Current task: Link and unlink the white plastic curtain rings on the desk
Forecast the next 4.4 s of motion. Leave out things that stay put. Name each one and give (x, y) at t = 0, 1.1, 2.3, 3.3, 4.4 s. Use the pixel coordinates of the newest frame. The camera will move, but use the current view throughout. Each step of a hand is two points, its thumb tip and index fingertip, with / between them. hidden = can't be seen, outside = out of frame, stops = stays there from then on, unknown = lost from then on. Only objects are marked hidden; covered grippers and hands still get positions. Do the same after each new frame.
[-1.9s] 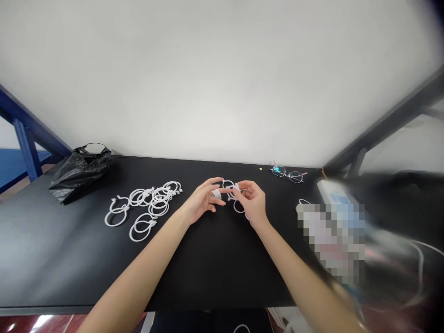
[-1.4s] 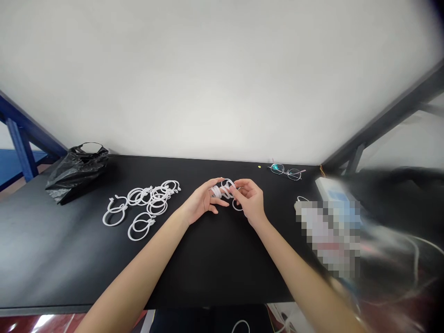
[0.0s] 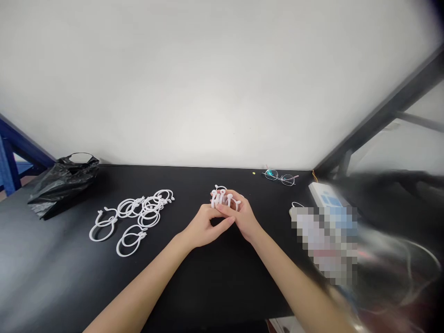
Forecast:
bunch of white curtain rings: (222, 198) (222, 201) (212, 215) (211, 207) (210, 205)
left hand: (233, 218)/(230, 230) (221, 204)/(206, 208) (220, 213)/(226, 206) (213, 204)/(220, 199) (205, 200)/(208, 203)
right hand: (217, 205)/(216, 193) (220, 204)/(221, 200) (211, 205)/(207, 221) (215, 208)/(213, 221) (219, 208)/(213, 214)

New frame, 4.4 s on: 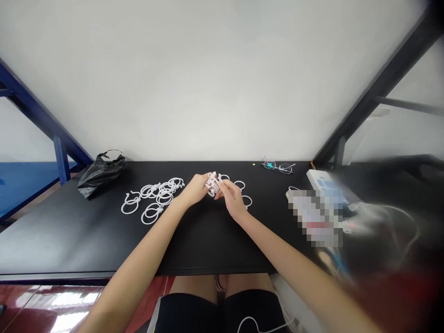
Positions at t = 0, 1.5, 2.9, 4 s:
small bunch of white curtain rings: (239, 189) (235, 191) (222, 196) (218, 184)
left hand: (209, 182)/(212, 185) (225, 183)/(225, 178) (211, 175)/(211, 175) (208, 170)/(219, 177)
right hand: (219, 182)/(215, 190) (238, 192)/(238, 187) (222, 196)/(225, 190) (220, 182)/(224, 178)

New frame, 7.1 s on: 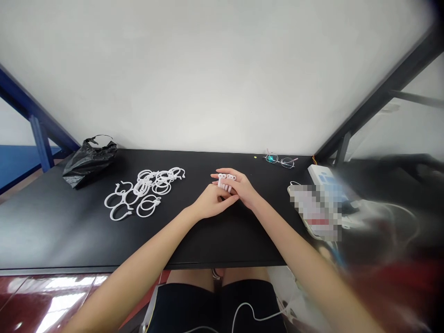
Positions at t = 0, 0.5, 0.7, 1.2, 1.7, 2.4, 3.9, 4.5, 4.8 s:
pile of white curtain rings: (144, 191) (144, 191) (144, 191) (144, 191) (144, 191) (144, 191) (149, 188) (180, 181) (204, 185)
small bunch of white curtain rings: (226, 181) (228, 185) (228, 184) (222, 180) (217, 181) (211, 183) (210, 186) (208, 188) hidden
left hand: (237, 198)/(233, 208) (240, 201)/(238, 208) (236, 186)/(242, 198) (212, 164)/(210, 189) (221, 181)/(225, 170) (212, 186)/(220, 182) (132, 171)/(130, 169) (184, 175)/(183, 167) (208, 178)/(208, 170)
right hand: (220, 180)/(217, 172) (222, 175)/(218, 172) (223, 174)/(219, 172) (221, 188)/(219, 180) (217, 185)/(217, 190) (205, 188)/(207, 196) (209, 189)/(212, 178) (200, 209)/(205, 176) (205, 195)/(213, 167)

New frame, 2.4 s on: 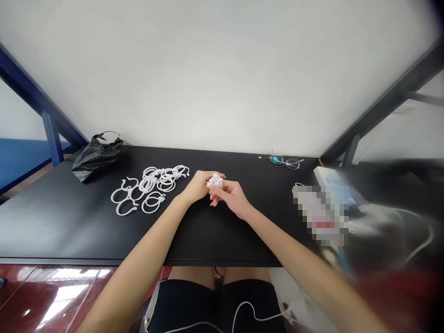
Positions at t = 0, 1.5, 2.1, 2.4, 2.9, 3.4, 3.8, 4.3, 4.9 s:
pile of white curtain rings: (151, 187) (154, 184) (184, 179) (209, 183) (212, 185) (213, 183) (214, 182) (215, 181) (218, 186)
left hand: (216, 184)/(224, 180) (138, 167)/(135, 165) (188, 172)/(187, 164) (212, 177)/(212, 169) (202, 210)/(209, 171) (209, 203)/(212, 172) (215, 197)/(214, 176) (215, 188)/(213, 177) (213, 210)/(215, 168)
right hand: (210, 186)/(211, 194) (213, 187)/(216, 177) (204, 207)/(209, 174) (209, 194)/(217, 165) (213, 194)/(217, 169) (214, 192)/(219, 173) (211, 194)/(215, 180) (217, 184)/(218, 181) (225, 215)/(218, 176)

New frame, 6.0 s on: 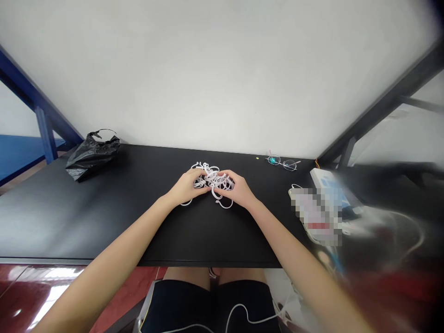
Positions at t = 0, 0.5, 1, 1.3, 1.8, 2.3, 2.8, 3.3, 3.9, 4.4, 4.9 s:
pile of white curtain rings: (211, 181) (211, 182) (212, 183) (213, 184) (212, 184) (212, 183) (212, 186) (212, 186) (213, 186) (225, 181) (225, 181)
white curtain ring: hidden hidden hidden hidden (185, 204) (185, 204) (185, 204) (185, 204) (185, 204) (185, 204) (196, 207)
left hand: (211, 188)/(210, 177) (209, 188)/(206, 181) (207, 180)/(201, 176) (208, 184)/(206, 168) (212, 194)/(211, 176) (213, 190)/(211, 182) (202, 186)/(202, 177) (189, 193)/(202, 179) (194, 191)/(203, 180) (203, 188)/(205, 175) (204, 170)/(202, 170)
right hand: (216, 190)/(218, 177) (218, 183)/(221, 178) (224, 174)/(228, 168) (223, 176)/(225, 170) (213, 191)/(214, 175) (215, 188)/(215, 176) (216, 184)/(218, 175) (217, 182)/(219, 176) (217, 182)/(217, 176) (186, 223)/(188, 220) (192, 217)/(196, 220)

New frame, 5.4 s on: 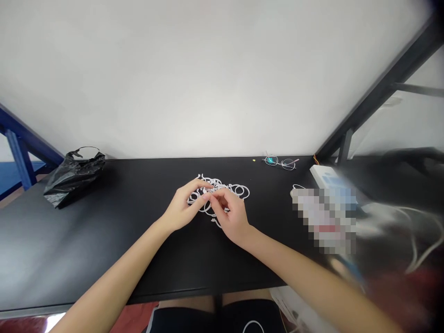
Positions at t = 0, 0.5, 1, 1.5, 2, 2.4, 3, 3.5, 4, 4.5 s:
white curtain ring: (211, 192) (213, 202) (209, 195) (211, 190) (214, 195) (210, 193) (208, 197) (205, 200) stops
left hand: (207, 192)/(213, 190) (210, 187)/(220, 195) (205, 186)/(211, 184) (209, 193)/(208, 189) (211, 196)/(211, 191) (206, 188)/(207, 188) (207, 188)/(204, 199) (206, 188)/(199, 206) (205, 185)/(193, 202) (206, 190)/(196, 207)
right hand: (211, 198)/(212, 205) (208, 206)/(203, 202) (210, 201)/(206, 196) (211, 196)/(209, 199) (212, 195)/(208, 191) (208, 199)/(206, 188) (201, 206)/(203, 190) (205, 204)/(207, 200) (205, 203)/(205, 199) (199, 205)/(201, 205)

